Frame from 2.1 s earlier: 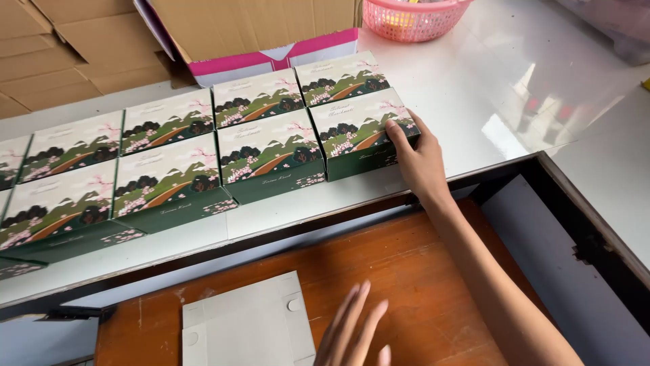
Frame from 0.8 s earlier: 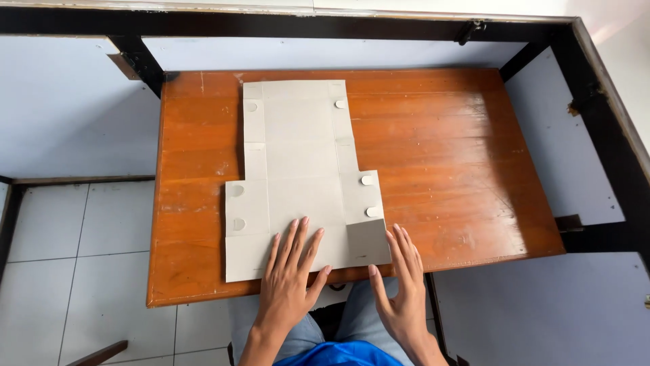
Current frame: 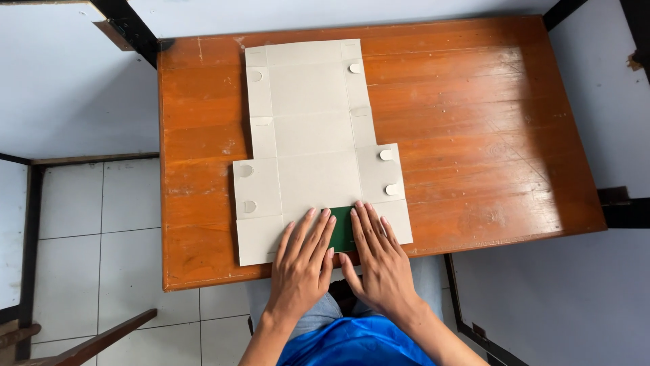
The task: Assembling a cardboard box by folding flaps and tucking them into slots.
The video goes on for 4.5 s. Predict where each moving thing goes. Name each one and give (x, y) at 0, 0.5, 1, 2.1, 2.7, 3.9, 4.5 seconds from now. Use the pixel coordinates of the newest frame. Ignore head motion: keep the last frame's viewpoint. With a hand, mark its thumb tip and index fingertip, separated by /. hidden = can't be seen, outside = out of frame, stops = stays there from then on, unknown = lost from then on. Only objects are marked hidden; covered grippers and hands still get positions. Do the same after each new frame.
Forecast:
left hand: (332, 249)/(335, 217) (331, 249)/(334, 218) (328, 250)/(330, 222) (315, 272)/(309, 240) (329, 286)/(313, 255) (283, 185)/(301, 175) (324, 182)/(328, 163)
right hand: (341, 255)/(351, 211) (348, 276)/(357, 233) (345, 291)/(359, 244) (323, 302)/(316, 278) (275, 270)/(268, 225) (423, 180)/(416, 164) (418, 177)/(395, 159)

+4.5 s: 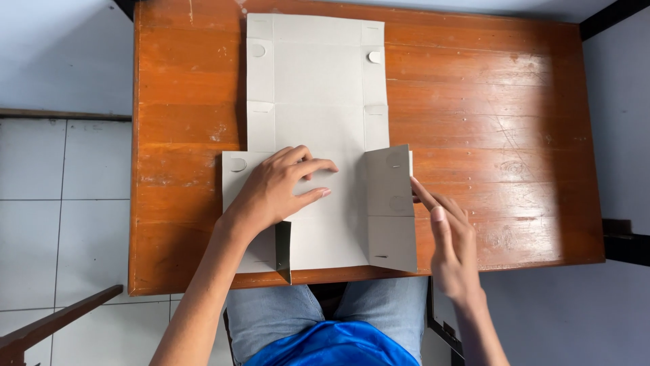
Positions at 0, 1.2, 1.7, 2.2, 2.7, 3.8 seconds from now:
folding cardboard box with grey inside and green floral outside: (320, 150) (318, 152) (318, 152) (308, 164) (305, 164) (306, 158)
left hand: (327, 192)/(333, 171) (334, 196)/(336, 166) (332, 195)/(340, 158) (226, 216)/(205, 184) (250, 234)/(230, 199) (279, 196)/(282, 176)
right hand: (441, 208)/(414, 180) (365, 221)/(362, 188) (370, 253)/(363, 210) (323, 249)/(293, 212) (319, 239)/(288, 209) (315, 250)/(290, 219)

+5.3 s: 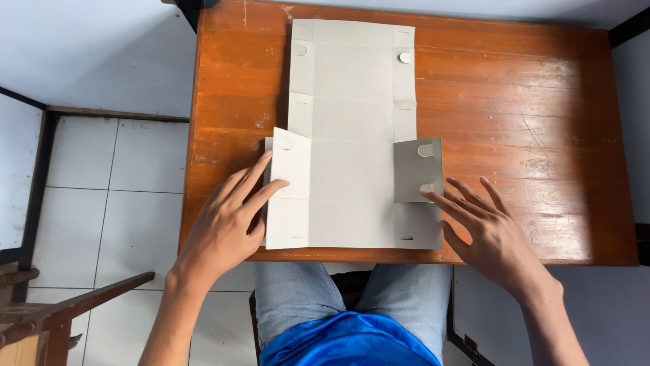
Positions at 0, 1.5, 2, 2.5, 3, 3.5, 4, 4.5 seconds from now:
folding cardboard box with grey inside and green floral outside: (352, 140) (351, 141) (351, 142) (352, 139) (356, 131) (367, 124) (375, 122) (378, 121)
left hand: (257, 213)/(285, 182) (298, 224)/(286, 184) (313, 247)/(300, 202) (314, 209)/(302, 182) (311, 192)/(333, 166) (345, 192)/(351, 162) (373, 190)/(394, 161) (376, 193)/(421, 165)
right hand: (445, 224)/(426, 191) (461, 240)/(428, 182) (395, 253)/(411, 246) (403, 218)/(407, 205) (420, 203)/(422, 191) (443, 184)/(437, 195) (421, 177)/(416, 194) (425, 181)/(419, 195)

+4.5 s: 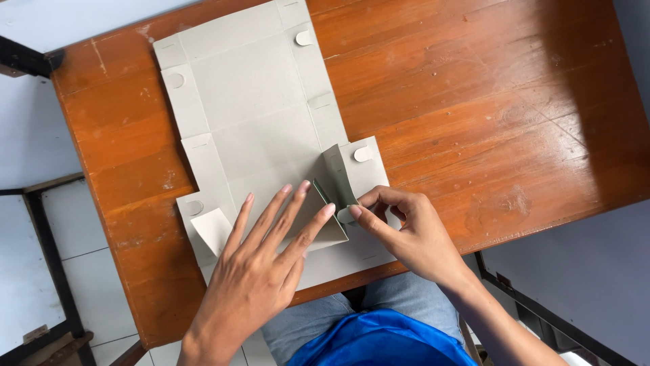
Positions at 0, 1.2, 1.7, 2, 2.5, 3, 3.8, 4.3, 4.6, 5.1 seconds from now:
folding cardboard box with grey inside and green floral outside: (269, 159) (273, 162) (272, 161) (276, 159) (285, 153) (271, 159) (269, 165) (268, 158) stops
left hand: (298, 245)/(332, 204) (322, 228)/(335, 195) (316, 225)/(335, 202) (325, 251)/(326, 237) (213, 308)/(196, 277) (232, 310)/(210, 275) (180, 302)/(167, 277) (178, 278)/(193, 279) (171, 275)/(197, 270) (176, 277)/(193, 276)
right hand: (354, 208)/(354, 224) (355, 219)/(351, 211) (334, 224)/(356, 230) (357, 223)/(362, 231) (342, 214)/(374, 236) (241, 294)/(221, 268) (232, 290)/(202, 268) (223, 278)/(203, 256) (228, 275)/(210, 251) (230, 276)/(211, 251)

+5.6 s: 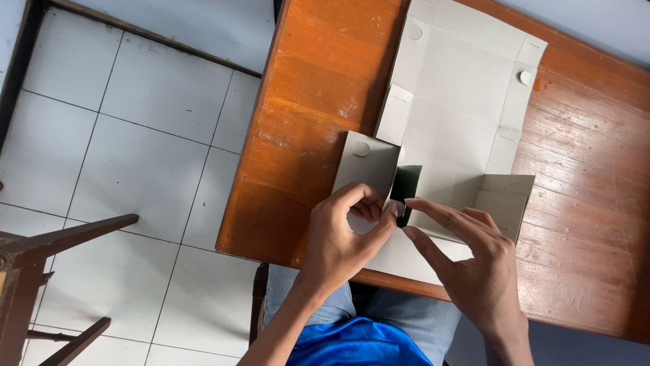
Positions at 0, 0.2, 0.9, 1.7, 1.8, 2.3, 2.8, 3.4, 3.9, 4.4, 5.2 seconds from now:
folding cardboard box with grey inside and green floral outside: (443, 148) (445, 149) (446, 150) (447, 148) (447, 148) (447, 148) (450, 145) (454, 143) (459, 139) (448, 139) (445, 149)
left hand: (397, 208)/(386, 219) (397, 207)/(386, 218) (398, 231)/(408, 217) (412, 243)/(422, 220) (444, 245)/(458, 227) (530, 177)/(540, 159) (446, 129)/(461, 101) (450, 125)/(459, 102) (554, 208)/(508, 192) (466, 171)/(474, 153) (465, 163)/(467, 152)
right hand: (407, 233)/(412, 204) (409, 232)/(413, 203) (409, 234)/(433, 181) (596, 252)/(585, 226) (601, 242)/(583, 222) (564, 155)/(552, 145) (526, 168)/(527, 152) (545, 170)/(521, 134) (532, 178)/(512, 137) (529, 178)/(507, 140) (535, 196)/(514, 182)

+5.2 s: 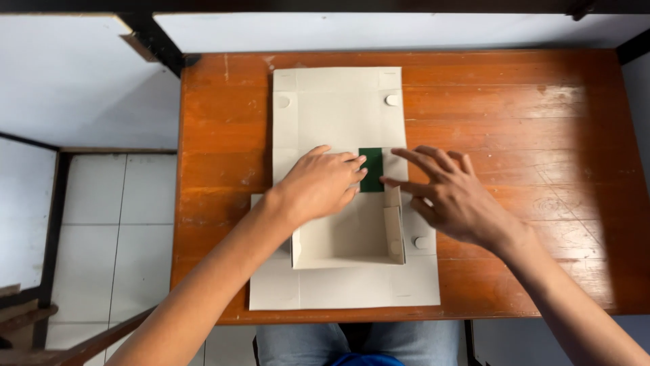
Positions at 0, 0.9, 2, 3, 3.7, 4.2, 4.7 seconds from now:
left hand: (355, 189)/(361, 177) (268, 195)/(280, 168) (278, 192)/(298, 188) (264, 149)/(269, 132) (275, 148)/(272, 131) (289, 166)/(270, 122) (306, 233)/(263, 129)
right hand: (416, 200)/(399, 193) (337, 216)/(300, 197) (333, 175)/(303, 155) (413, 138)/(412, 124) (395, 126)/(398, 114) (404, 129)/(407, 107) (402, 131)/(406, 108)

